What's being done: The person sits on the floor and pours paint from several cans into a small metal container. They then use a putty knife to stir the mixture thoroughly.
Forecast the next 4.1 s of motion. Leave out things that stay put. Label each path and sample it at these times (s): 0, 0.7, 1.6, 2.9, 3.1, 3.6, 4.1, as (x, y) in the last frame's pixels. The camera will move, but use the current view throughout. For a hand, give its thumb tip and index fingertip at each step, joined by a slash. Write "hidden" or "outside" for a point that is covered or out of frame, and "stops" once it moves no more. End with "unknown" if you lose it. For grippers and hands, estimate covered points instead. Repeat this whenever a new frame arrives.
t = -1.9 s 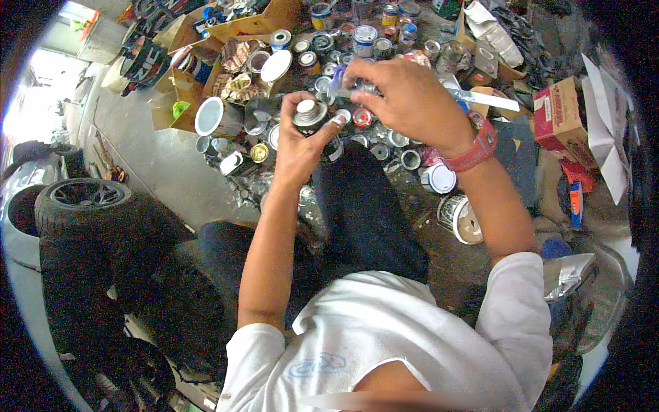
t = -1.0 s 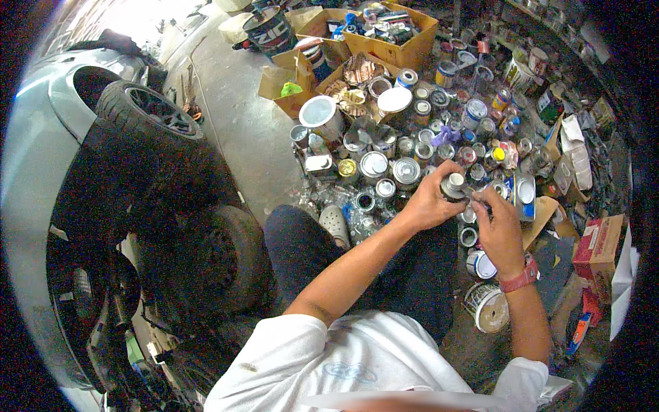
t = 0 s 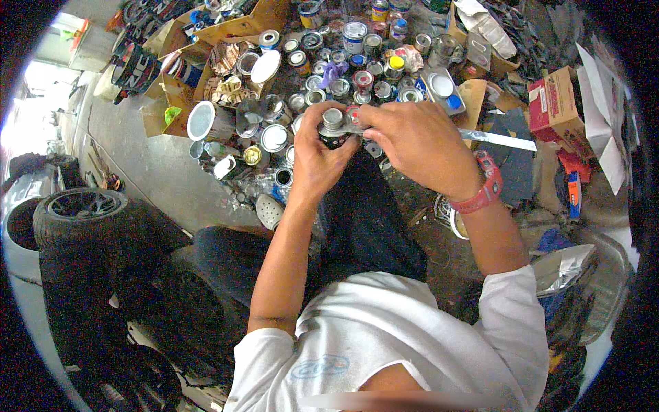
small black-labelled metal can: (333, 129) (325, 128) (306, 127) (264, 143) (264, 151) (254, 172) (302, 212)
small white can cap: (333, 116) (318, 119) (310, 121) (207, 224) hidden hidden hidden
long flat metal stirring blade: (465, 135) (443, 73) (375, 127) stops
left hand: (356, 135)/(342, 109) (345, 130)/(328, 113) (316, 119)/(315, 109) (210, 225)/(205, 217) (267, 208)/(259, 201) (234, 192)/(231, 175) (204, 211)/(186, 182)
right hand: (372, 132)/(369, 120) (432, 82)/(434, 78) (421, 138)/(418, 141) (287, 157)/(281, 124) (283, 167)/(280, 137) (258, 183)/(255, 159) (313, 215)/(296, 206)

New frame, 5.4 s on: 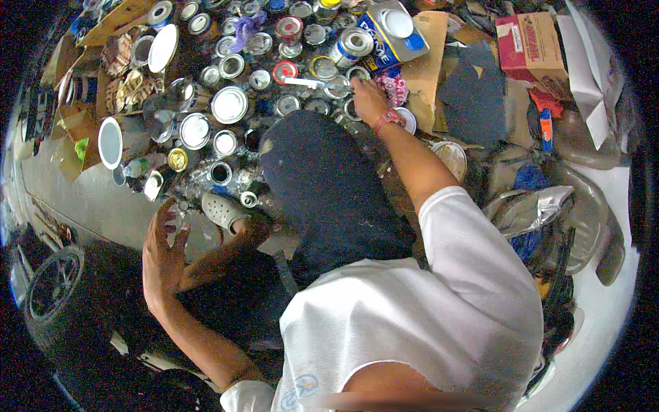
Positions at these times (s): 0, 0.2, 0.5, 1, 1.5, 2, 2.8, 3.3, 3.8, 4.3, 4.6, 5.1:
long flat metal stirring blade: (315, 84) (315, 84) (366, 80) (395, 71) (467, 84) (377, 37) (395, 1) outside (207, 49) (210, 57) (202, 42) (209, 31)
pink and black patterned rag: (392, 88) (392, 88) (392, 88) (385, 91) (384, 104) (290, 79) (232, 74) (249, 55) (266, 66) (271, 67) (284, 64) (273, 63)
tall blue and white can: (350, 47) (350, 47) (350, 47) (350, 47) (350, 47) (350, 47) (350, 26) (343, 54) (371, 75) (373, 66) (370, 53) (383, 51)
left hand: (182, 232)/(169, 203) (181, 230)/(168, 201) (177, 235)/(165, 206) (196, 217)/(183, 184) (402, 131)/(384, 99) (275, 81)/(284, 68) (207, 77)/(225, 54) (220, 61)/(242, 35) (220, 58)/(250, 31) (214, 60)/(255, 27) (234, 54)/(278, 30) (224, 59)/(264, 29)
right hand: (360, 93)/(355, 85) (356, 93)/(354, 84) (394, 97)/(389, 89) (397, 85)/(401, 88) (423, 105)/(410, 115) (360, 69)/(381, 65) (335, 35)/(380, 17) (330, 54)/outside (348, 74)/(300, 18) (351, 74)/(283, 13) (345, 57)/(276, 1) (360, 55)/outside

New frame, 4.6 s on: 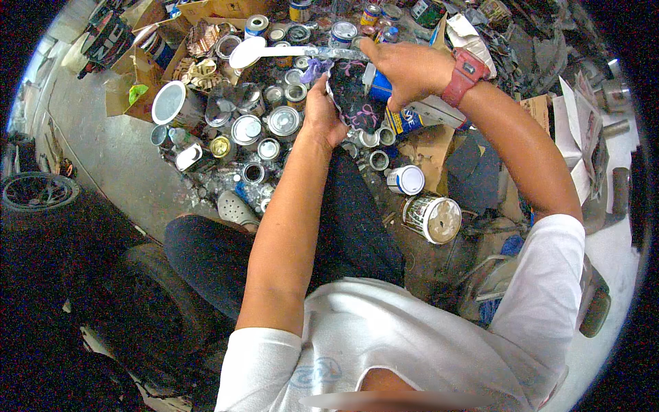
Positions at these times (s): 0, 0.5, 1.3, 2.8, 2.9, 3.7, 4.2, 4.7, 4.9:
long flat metal stirring blade: (322, 51) (330, 47) (327, 53) (357, 48) (313, 36) (301, 107) (259, 72) (274, 126) (276, 117)
pink and black patterned rag: (353, 95) (348, 90) (349, 92) (304, 74) (294, 67) (216, 71) (262, 80) (236, 90) (262, 95)
tall blue and white can: (414, 97) (421, 97) (421, 98) (390, 110) stops
left hand: (327, 72)/(358, 70) (320, 73)/(352, 65) (319, 70)/(349, 65) (280, 76)/(297, 55) (271, 70)/(288, 48) (205, 70)/(210, 62) (251, 86)/(256, 79) (233, 88)/(228, 83) (247, 93)/(241, 91)
right hand: (397, 99)/(370, 50) (406, 99)/(381, 50) (400, 100)/(373, 51) (360, 87)/(361, 82) (335, 75)/(331, 68) (327, 152)/(336, 138) (286, 99)/(294, 92) (281, 125)/(289, 114) (276, 118)/(285, 107)

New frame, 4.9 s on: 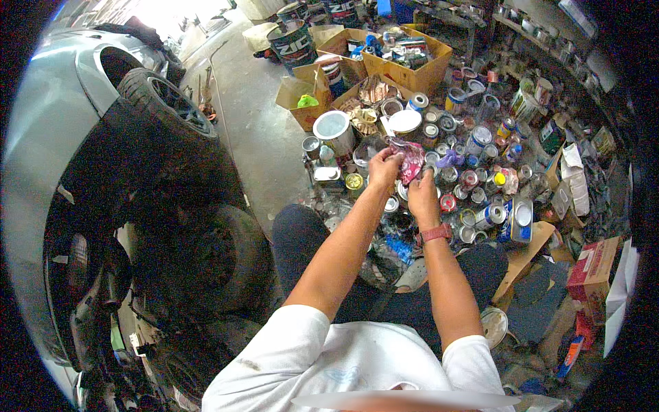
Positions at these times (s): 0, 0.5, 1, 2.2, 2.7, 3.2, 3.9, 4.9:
long flat metal stirring blade: (411, 178) (426, 159) (400, 179) (408, 156) (390, 185) (397, 199) (391, 160) hidden
pink and black patterned rag: (406, 159) (372, 134) (386, 141) (380, 160) (380, 160) (381, 160) (392, 163) (399, 179)
left hand: (396, 151)/(392, 148) (360, 127)/(370, 121) (378, 137)/(380, 135) (367, 143)/(382, 142) (378, 154)/(387, 153) (371, 157)/(377, 158) (382, 167)/(384, 165) (390, 173)/(394, 173)
right hand: (410, 179)/(419, 175) (434, 200)/(442, 196) (411, 190)/(412, 195) (428, 192)/(426, 195) (401, 206)/(403, 210) (408, 221)/(410, 226) (405, 186)/(408, 189) (407, 202)/(406, 208)

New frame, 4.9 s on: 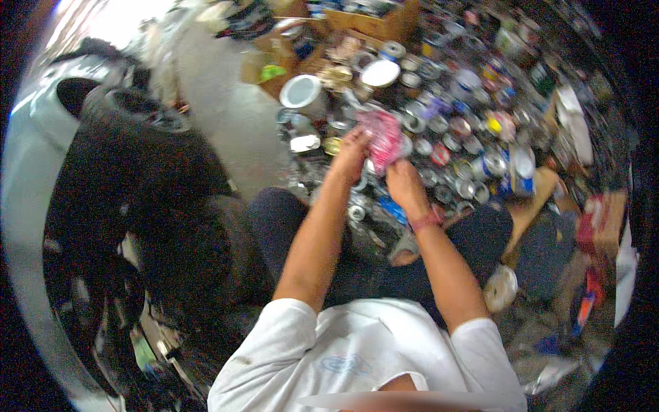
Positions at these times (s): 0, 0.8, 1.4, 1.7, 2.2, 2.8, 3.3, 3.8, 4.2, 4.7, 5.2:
small black-labelled metal can: (356, 213) (356, 213) (356, 213) (356, 213) (356, 213) (356, 213) (356, 213) (356, 213) (356, 213) (360, 215) (329, 148)
long flat metal stirring blade: hidden (346, 112) (364, 101) (457, 118) (449, 110) (429, 124) (438, 116) (422, 105) hidden hidden hidden
pink and black patterned rag: (380, 138) (369, 133) (370, 130) (386, 130) (440, 150) stops
paint spray gun with metal cup: (283, 122) (283, 122) (283, 122) (283, 122) (283, 122) (283, 122) (280, 128) (251, 141) (257, 137) (277, 143) (276, 135)
left hand: (368, 133)/(373, 131) (360, 134)/(367, 131) (355, 121)/(366, 117) (381, 132)/(385, 130) (366, 111)/(372, 112) (284, 150)/(280, 155) (283, 144)/(282, 153) (253, 156)/(257, 166) (257, 146)/(264, 154) (286, 148)/(286, 156) (286, 148)/(287, 155)
right hand: (390, 163)/(391, 169) (382, 162)/(384, 164) (390, 159)/(393, 164) (458, 170)/(452, 176) (467, 148)/(462, 142) (468, 137)/(466, 133) (472, 109)/(468, 105) (471, 95)/(458, 93) (349, 174)/(353, 166) (363, 221)/(356, 204) (330, 159)/(330, 132)

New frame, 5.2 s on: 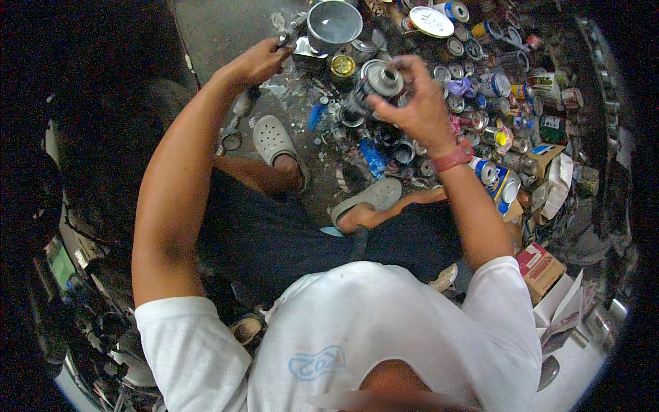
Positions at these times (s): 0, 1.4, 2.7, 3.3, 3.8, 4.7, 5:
small black-labelled metal can: (377, 87) (397, 27) (377, 30) (366, 27) (347, 82) (346, 103) (346, 103)
long flat metal stirring blade: hidden (514, 10) hidden (481, 14) (478, 18) (474, 27) (526, 37)
paint spray gun with metal cup: (315, 33) (329, 43) (307, 46) (309, 49) (274, 39) (309, 51) (339, 53)
left hand: (295, 47)/(287, 55) (317, 58)/(311, 61) (299, 61)/(291, 62) (301, 62)/(295, 63) (273, 56)/(266, 64) (290, 68)/(283, 74) (308, 65)/(300, 71)
right hand: (372, 101)/(385, 67) (411, 45)/(401, 14) (386, 49)/(379, 11) (379, 28)/(368, 2) (345, 88)/(352, 65) (500, 17)/(486, 23) (529, 23)/(520, 30)

